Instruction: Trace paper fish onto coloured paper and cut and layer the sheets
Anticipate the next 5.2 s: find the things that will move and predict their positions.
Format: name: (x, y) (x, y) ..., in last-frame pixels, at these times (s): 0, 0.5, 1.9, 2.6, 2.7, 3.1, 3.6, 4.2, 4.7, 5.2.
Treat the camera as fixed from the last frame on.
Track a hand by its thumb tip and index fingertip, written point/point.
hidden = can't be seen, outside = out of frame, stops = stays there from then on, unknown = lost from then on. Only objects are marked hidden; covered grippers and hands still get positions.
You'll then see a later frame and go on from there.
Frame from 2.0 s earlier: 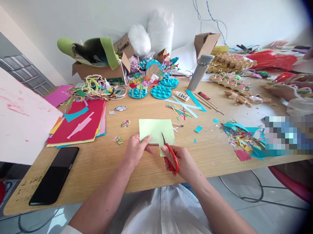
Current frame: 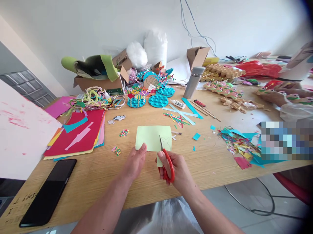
red-handled scissors: (167, 161) (169, 177) (188, 171) (186, 171) (184, 170) stops
light green paper sheet: (152, 138) (145, 140) (152, 147) (153, 148) (152, 148) (152, 149) (154, 149) stops
left hand: (147, 143)/(152, 138) (140, 140)/(141, 134) (147, 147)/(150, 141) (148, 148)/(152, 143) (148, 148)/(152, 143) (149, 148)/(152, 142) (150, 149)/(154, 143) (160, 157)/(159, 147) stops
right hand: (155, 151)/(159, 166) (158, 169)/(162, 183) (175, 176)/(191, 178) (172, 173)/(190, 176) (171, 174)/(190, 176) (171, 173)/(190, 177) (170, 173)/(189, 177) (171, 172)/(190, 178) (170, 172)/(188, 178) (170, 171)/(187, 177)

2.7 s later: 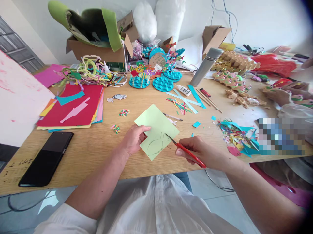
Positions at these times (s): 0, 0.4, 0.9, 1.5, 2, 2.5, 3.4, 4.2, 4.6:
red-handled scissors: (186, 151) (185, 151) (185, 151) (184, 151) (183, 151) (183, 151) (187, 148) (186, 143) (186, 143)
light green paper sheet: (155, 129) (155, 129) (155, 130) (155, 129) (157, 128) (158, 129) (143, 118) (116, 103) (119, 109)
small light green paper rectangle: hidden hidden hidden hidden hidden hidden hidden (152, 96) (146, 103)
left hand: (152, 128)/(155, 124) (152, 128)/(155, 123) (153, 129)/(156, 124) (163, 137)/(161, 128) (164, 139)/(162, 129) (164, 139)/(162, 130) (153, 125)/(148, 117) (136, 113)/(134, 116) (132, 121)/(134, 125)
right hand: (172, 153)/(188, 157) (172, 152)/(189, 157) (172, 152)/(188, 157) (172, 152)/(189, 158) (171, 151)/(186, 158) (171, 150)/(186, 157) (183, 141)/(188, 148) (157, 93)/(160, 97) (154, 100)/(154, 101)

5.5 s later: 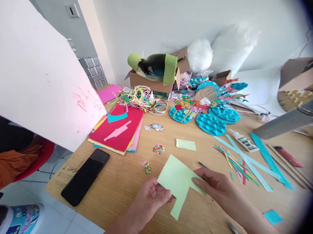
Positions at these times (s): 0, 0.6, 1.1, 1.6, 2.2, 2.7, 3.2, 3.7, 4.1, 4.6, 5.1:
light green paper sheet: (178, 181) (178, 201) (176, 204) (182, 216) stops
curved blue paper scrap: (117, 118) (117, 118) (122, 114) (148, 131) (207, 208) (198, 195) (191, 191) (185, 200) (181, 206) (180, 201) (180, 201)
left hand: (173, 189)/(174, 184) (131, 125)/(128, 119) (126, 117)/(125, 113) (153, 135)/(146, 134) (202, 207)/(201, 201) (180, 189)/(195, 200) (180, 192)/(181, 177) (175, 193)/(167, 164) (166, 197)/(169, 178) (168, 195)/(172, 182) (175, 207)/(171, 207)
right hand: (191, 178)/(190, 184) (191, 192)/(188, 192) (193, 199)/(186, 195) (197, 195)/(191, 190) (248, 216)/(243, 211) (238, 219)/(224, 216) (217, 206)/(211, 198) (213, 211)/(206, 197) (204, 213)/(198, 203) (202, 217)/(195, 205) (192, 222)/(187, 215)

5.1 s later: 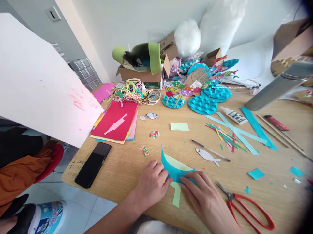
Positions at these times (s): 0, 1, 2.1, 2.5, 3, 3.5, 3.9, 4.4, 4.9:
plain white paper fish: (207, 156) (207, 156) (205, 155) (204, 158) (177, 118) (181, 118) stops
black-outlined round paper fish: (152, 116) (152, 116) (152, 116) (152, 116) (152, 116) (151, 116) (151, 116) (151, 123) (151, 123)
left hand: (171, 178)/(168, 178) (152, 113)/(152, 108) (159, 116)/(161, 110) (158, 125)/(160, 117) (147, 125)/(149, 119) (144, 125)/(146, 118) (143, 125)/(145, 119) (143, 127)/(146, 121) (143, 126)/(146, 121)
right hand: (185, 186)/(180, 181) (210, 174)/(206, 168) (207, 159)/(203, 152) (207, 158)/(208, 159) (178, 115)/(177, 115) (152, 116)/(153, 116) (155, 114)/(154, 115) stops

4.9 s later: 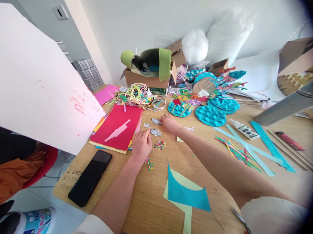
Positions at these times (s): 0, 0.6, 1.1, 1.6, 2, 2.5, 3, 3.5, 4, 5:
striped white paper fish: (156, 121) (155, 118) (156, 121) (155, 121) (156, 121) (188, 134) (208, 205) (182, 195) stops
left hand: (148, 136)/(151, 130) (148, 137)/(151, 131) (148, 137)/(152, 131) (149, 137)/(152, 132) (149, 137)/(152, 132) (154, 139)/(158, 133) (173, 196)/(187, 199) (172, 216)/(183, 213) (173, 217)/(183, 211) (175, 217)/(183, 205)
right hand: (161, 122)/(161, 122) (157, 120)/(158, 121) (159, 118)/(159, 121) (160, 124)/(161, 122) (158, 123)/(160, 121) (192, 138)/(192, 138) (224, 216)/(214, 207) (194, 196)/(186, 193) (193, 196)/(186, 193) (211, 196)/(203, 188)

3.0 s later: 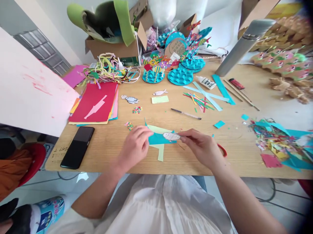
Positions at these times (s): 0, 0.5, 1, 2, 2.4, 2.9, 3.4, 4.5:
striped white paper fish: (172, 136) (156, 139) stops
left hand: (146, 137)/(155, 136) (149, 152)/(157, 148) (149, 153)/(157, 148) (151, 153)/(157, 144) (151, 153)/(158, 144) (152, 153)/(158, 144) (142, 153)/(148, 143) (147, 152)/(157, 139)
right hand: (181, 138)/(176, 137) (165, 137)/(159, 137) (164, 137)/(159, 137) (173, 129)/(167, 126) (182, 129)/(169, 128) (171, 140)/(157, 139) (171, 140)/(158, 140) (177, 138)/(160, 139)

